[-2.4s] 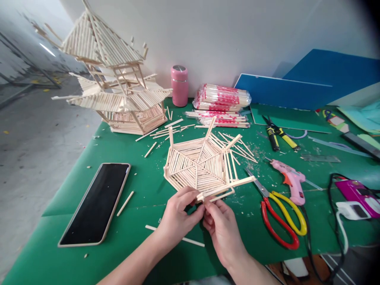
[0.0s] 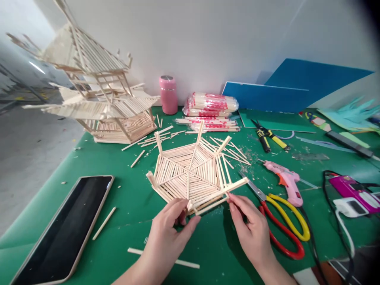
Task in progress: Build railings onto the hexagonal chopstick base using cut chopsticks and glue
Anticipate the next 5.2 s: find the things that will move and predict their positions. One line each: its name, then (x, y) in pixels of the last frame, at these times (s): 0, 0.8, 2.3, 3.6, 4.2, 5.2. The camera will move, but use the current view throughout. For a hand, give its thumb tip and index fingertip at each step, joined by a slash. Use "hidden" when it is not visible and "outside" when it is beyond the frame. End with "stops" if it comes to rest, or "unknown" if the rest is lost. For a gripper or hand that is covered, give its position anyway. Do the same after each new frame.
left hand: (195, 215)/(194, 211) (183, 217)/(187, 206) (183, 208)/(185, 211) (186, 206)/(184, 211) (187, 206)/(185, 211) (183, 220)/(186, 210)
right hand: (234, 209)/(227, 197) (226, 209)/(220, 202) (190, 212)/(192, 227) (191, 209)/(188, 222) (191, 209)/(192, 224) (192, 212)/(192, 224)

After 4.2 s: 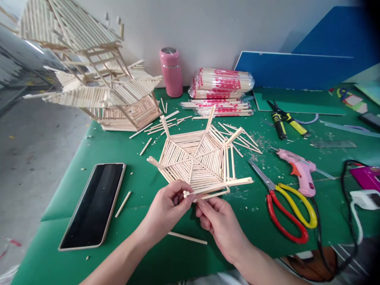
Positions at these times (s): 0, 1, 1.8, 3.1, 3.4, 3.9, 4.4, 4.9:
pink hot glue gun: (301, 169) (301, 169) (300, 166) hidden (249, 203) (248, 200) stops
left hand: (195, 195)/(192, 199) (191, 207)/(194, 197) (193, 200)/(194, 198) stops
right hand: (199, 199)/(200, 211) (200, 202)/(199, 211) (301, 190)/(307, 184) unknown

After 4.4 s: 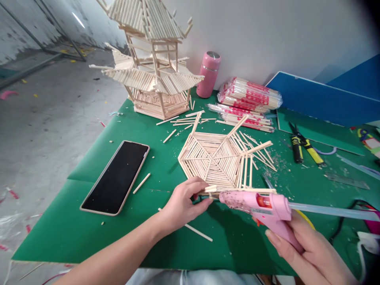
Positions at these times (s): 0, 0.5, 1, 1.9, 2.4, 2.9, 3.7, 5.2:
pink hot glue gun: (264, 208) (263, 209) (256, 209) (251, 203) (256, 202) (261, 202) (259, 197) (264, 200)
right hand: (270, 236)/(264, 204) (269, 236)/(262, 205) (267, 235)/(255, 200) (270, 221)/(246, 197) (269, 226)/(250, 195) (272, 221)/(255, 196) (270, 221)/(260, 185) (271, 225)/(257, 193)

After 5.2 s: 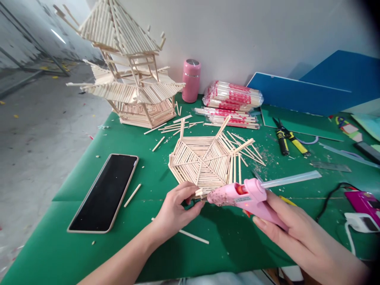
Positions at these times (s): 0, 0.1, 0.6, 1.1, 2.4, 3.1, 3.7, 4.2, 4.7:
pink hot glue gun: (245, 197) (246, 197) (242, 196) (244, 197) (289, 220) (294, 222) (302, 222) (302, 220) (296, 217)
right hand: (259, 220)/(245, 190) (260, 219)/(246, 188) (258, 221)/(248, 188) (258, 222)/(247, 188) (294, 247)/(282, 230) (298, 243)/(285, 238) (301, 238)/(284, 227) (301, 237)/(285, 226) (298, 234)/(282, 221)

